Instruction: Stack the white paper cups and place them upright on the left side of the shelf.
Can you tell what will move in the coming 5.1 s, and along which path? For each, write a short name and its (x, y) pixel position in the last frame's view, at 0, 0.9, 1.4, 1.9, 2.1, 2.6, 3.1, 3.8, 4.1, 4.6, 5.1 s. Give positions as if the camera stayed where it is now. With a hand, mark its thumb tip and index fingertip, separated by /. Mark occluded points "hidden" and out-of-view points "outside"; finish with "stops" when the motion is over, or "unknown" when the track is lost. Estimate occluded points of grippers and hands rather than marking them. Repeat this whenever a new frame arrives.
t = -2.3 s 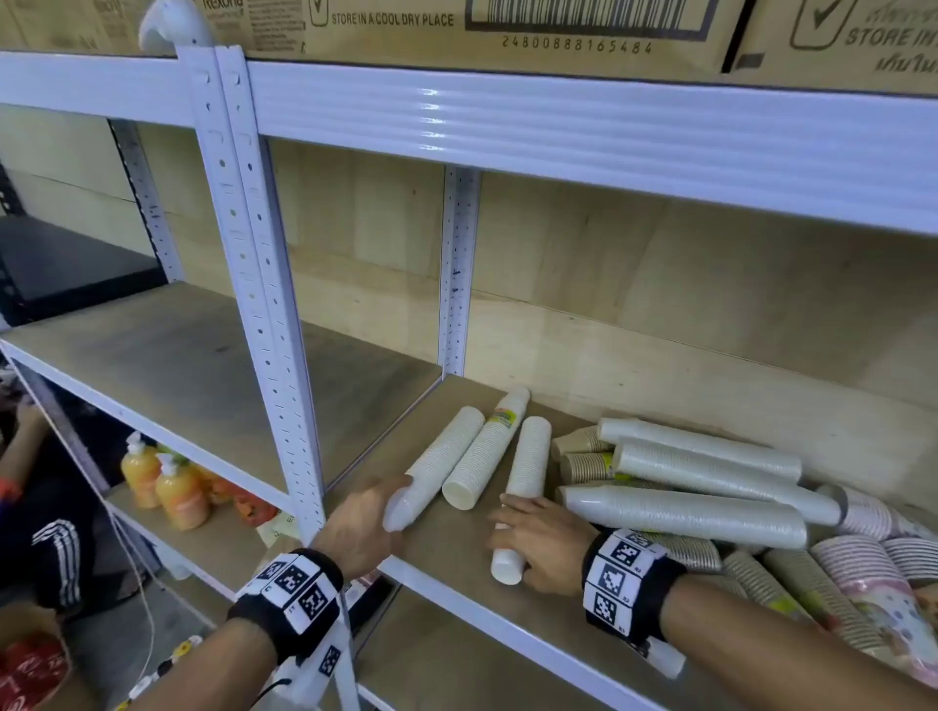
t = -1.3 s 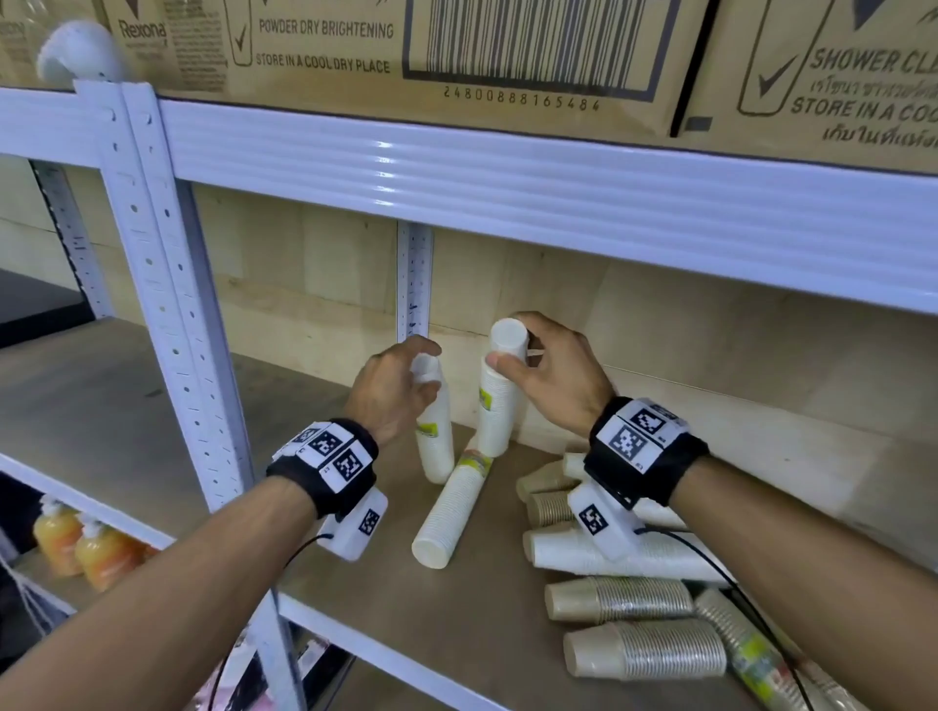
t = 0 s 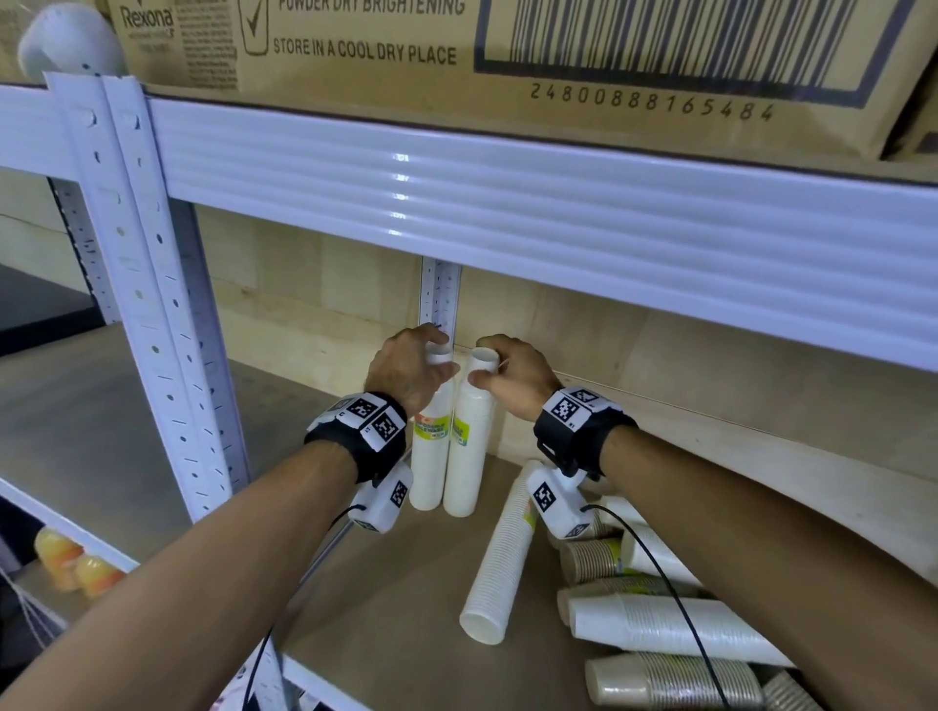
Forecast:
white paper cup stack: (431, 434) (434, 435) (455, 457) stops
white paper cup stack: (471, 432) (476, 428) (542, 508) stops
white paper cup stack: (503, 557) (503, 557) (503, 557) (503, 557) (503, 557) (515, 559) (519, 558) (490, 468) (453, 467) (444, 495) (451, 530)
white paper cup stack: (679, 627) (679, 627) (679, 627) (679, 627) (679, 627) (683, 650) (691, 638) (646, 534) (558, 502) (504, 530) (508, 556)
left hand: (456, 360)/(445, 339) (458, 356)/(448, 338) (489, 347)/(471, 313) (559, 483)/(539, 439) (551, 539)/(532, 489) (534, 596)/(494, 523) (519, 587)/(496, 515) (483, 534)/(469, 470) (457, 533)/(443, 479) (444, 551)/(444, 509) (470, 450)/(439, 423)
right hand: (469, 378)/(469, 355) (471, 369)/(473, 344) (499, 386)/(509, 341) (585, 538)/(580, 483) (625, 604)/(606, 544) (653, 664)/(618, 590) (645, 639)/(619, 572) (570, 463)/(582, 416) (520, 429)/(545, 396) (483, 473)/(501, 433) (475, 447)/(499, 418)

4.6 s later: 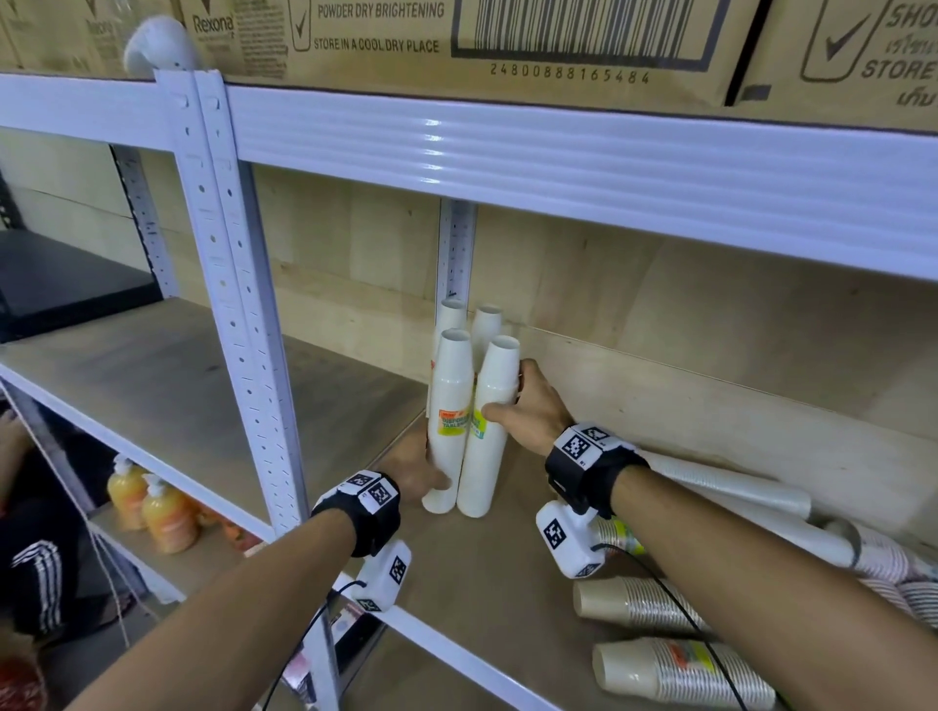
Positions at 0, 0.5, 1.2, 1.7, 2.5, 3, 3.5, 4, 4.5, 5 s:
white paper cup stack: (448, 421) (448, 427) (444, 428) (436, 399) (466, 375) stops
white paper cup stack: (488, 427) (486, 430) (486, 435) (473, 404) (517, 373) stops
white paper cup stack: (725, 482) (725, 482) (725, 482) (725, 482) (725, 482) (725, 482) (725, 482) (725, 482) (755, 456) (818, 447)
white paper cup stack: (769, 520) (769, 520) (769, 520) (769, 520) (769, 520) (769, 520) (769, 520) (769, 520) (743, 498) (805, 502)
left hand: (452, 480)/(452, 445) (472, 387)/(448, 367) (465, 370)/(454, 343) (450, 348)/(442, 318) (475, 302)/(452, 270) (612, 317)/(603, 287) (660, 424)/(652, 410) (623, 469)/(634, 448) (627, 465)/(634, 445) (699, 414)/(700, 392)
right hand: (484, 409)/(502, 378) (477, 385)/(500, 363) (485, 378)/(494, 353) (480, 363)/(486, 336) (487, 336)/(507, 302) (653, 351)/(669, 324) (795, 510)/(803, 473) (789, 552)/(790, 506) (782, 560)/(776, 511) (837, 534)/(836, 496)

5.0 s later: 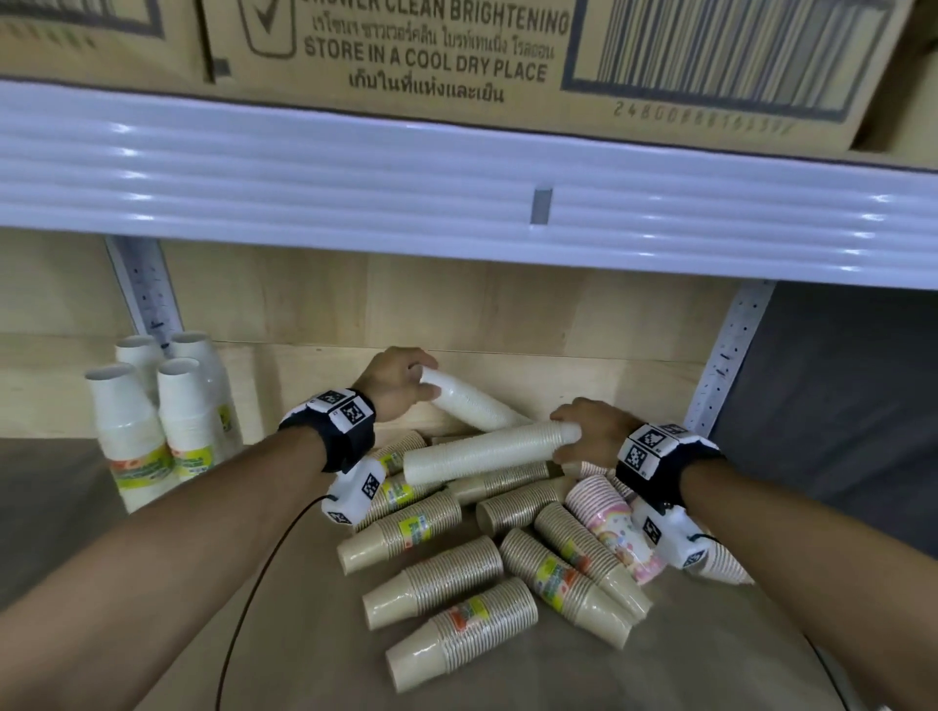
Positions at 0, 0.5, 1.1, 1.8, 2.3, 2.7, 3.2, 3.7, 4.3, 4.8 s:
white paper cup stack: (476, 406) (407, 394) (112, 536) outside outside outside outside outside (5, 568) outside
white paper cup stack: (492, 452) (480, 428) (292, 453) (138, 522) (130, 523) (121, 529) (120, 531) (115, 530) (99, 540) (90, 547)
left hand: (437, 390)/(436, 369) (402, 300)/(400, 269) (216, 352)/(211, 319) (106, 437)/(105, 395) (78, 420)/(99, 390) (84, 426)/(100, 390) (90, 416)/(107, 382) (90, 420)/(107, 391) (95, 418)/(99, 397) (154, 347)/(148, 315)
right hand: (553, 456)/(551, 424) (509, 383)/(507, 346) (308, 375)/(306, 320) (146, 445)/(147, 389) (137, 414)/(128, 397) (132, 417)/(130, 393) (144, 414)/(137, 383) (150, 412)/(137, 385) (141, 412)/(140, 393) (191, 398)/(197, 354)

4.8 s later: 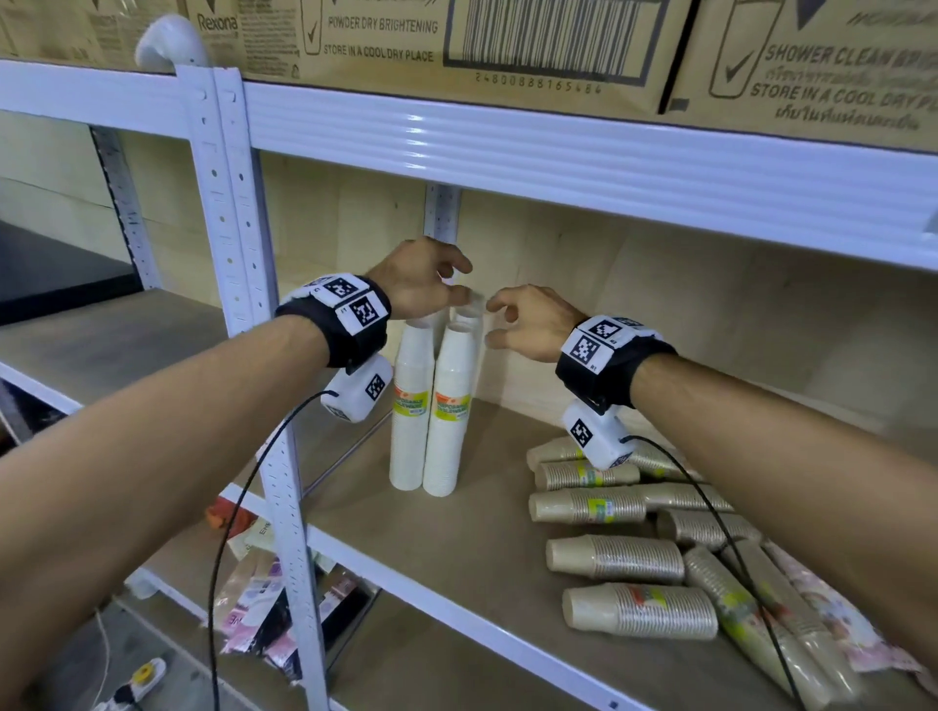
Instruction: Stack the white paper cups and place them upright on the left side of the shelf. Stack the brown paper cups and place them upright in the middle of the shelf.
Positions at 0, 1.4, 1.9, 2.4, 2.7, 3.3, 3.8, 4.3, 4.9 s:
brown paper cup stack: (588, 506) (593, 503) (594, 502) (580, 471) (542, 460) (511, 407) (517, 416) stops
brown paper cup stack: (639, 611) (621, 612) (622, 603) (634, 565) (596, 490) (558, 404) (544, 402) (539, 411) (543, 412)
left hand: (478, 292)/(472, 270) (553, 521)/(565, 496) (552, 511)/(564, 484) (572, 454)/(583, 441) (555, 413)/(565, 398) (512, 356)/(520, 345) (512, 376)/(518, 369) stops
right hand: (486, 335)/(489, 306) (591, 632)/(586, 576) (597, 631)/(584, 579) (606, 542)/(599, 507) (590, 459)/(595, 427) (555, 383)/(565, 359) (542, 380)/(547, 359) (532, 386)/(530, 364) (531, 388)/(540, 389)

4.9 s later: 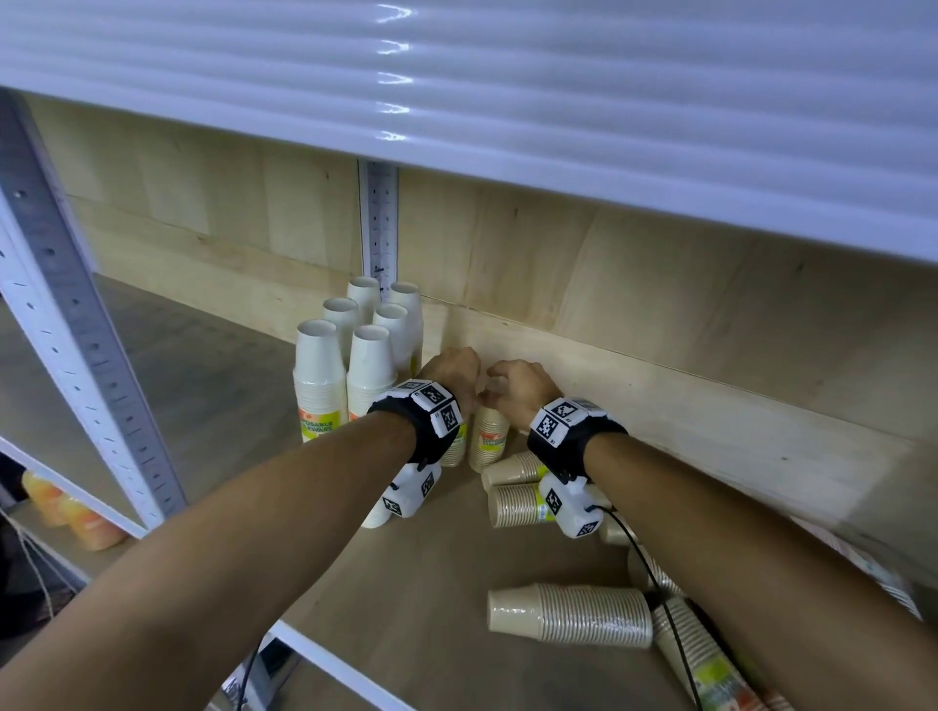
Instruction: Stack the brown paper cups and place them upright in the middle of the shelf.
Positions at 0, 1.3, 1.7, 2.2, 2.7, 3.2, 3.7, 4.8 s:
brown paper cup stack: (456, 440) (443, 418) stops
brown paper cup stack: (490, 431) hidden (472, 462) stops
brown paper cup stack: (528, 504) (528, 504) (528, 504) (555, 511) (556, 510) (531, 478) (527, 522) (520, 547)
brown paper cup stack: (569, 616) (569, 616) (569, 616) (557, 618) (559, 614) (601, 556) (575, 552) (565, 582)
left hand: (461, 386)/(470, 369) (549, 412)/(558, 384) (556, 502)/(555, 459) (538, 512)/(556, 482) (530, 516)/(551, 479) (522, 507)/(538, 457) (529, 557)/(539, 480) (556, 486)/(562, 464)
right hand: (481, 399)/(492, 399) (550, 478)/(562, 436) (566, 597)/(566, 528) (557, 648)/(550, 573) (563, 650)/(553, 581) (588, 561)/(600, 515) (560, 558)/(583, 504) (567, 500)/(582, 477)

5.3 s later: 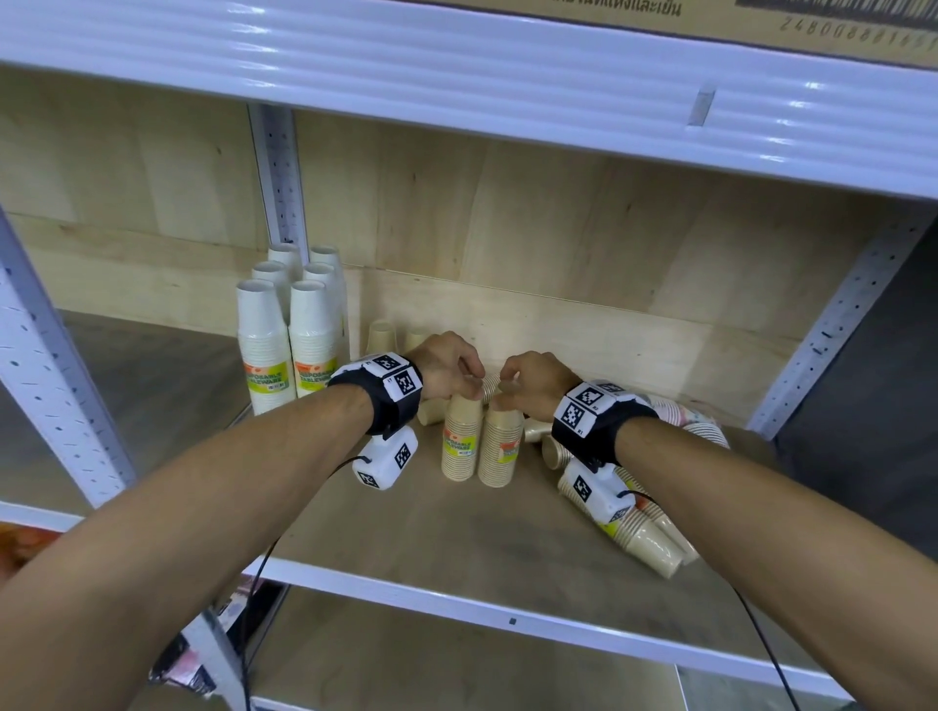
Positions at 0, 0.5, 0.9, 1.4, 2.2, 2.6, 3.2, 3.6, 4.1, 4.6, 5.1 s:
brown paper cup stack: (462, 432) (461, 433) (416, 419) (374, 391) (374, 398) (383, 359) stops
brown paper cup stack: (500, 438) (500, 438) (475, 433) (415, 393) (404, 387) (417, 352) stops
brown paper cup stack: (483, 366) (483, 366) (483, 366) (483, 366) (483, 366) (483, 366) (483, 366) (504, 348) (496, 348) (509, 346) (512, 353)
brown paper cup stack: (549, 375) (549, 375) (549, 375) (549, 375) (549, 375) (549, 375) (549, 375) (560, 355) (554, 353) (562, 346) (569, 348)
left hand: (483, 393)/(483, 378) (478, 397)/(485, 383) (428, 380)/(432, 368) (384, 350)/(384, 334) (388, 327)/(384, 327) (423, 320)/(431, 304) (477, 383)/(478, 357) (465, 392)/(463, 390) (463, 405)/(464, 385) (476, 396)/(471, 382) (467, 362)/(472, 342)
right hand: (491, 403)/(502, 381) (499, 405)/(495, 381) (473, 398)/(474, 381) (413, 373)/(416, 357) (404, 364)/(401, 345) (464, 345)/(463, 324) (565, 389)/(566, 363) (560, 398)/(564, 375) (561, 409)/(549, 383) (559, 397)/(560, 376) (548, 365)/(545, 343)

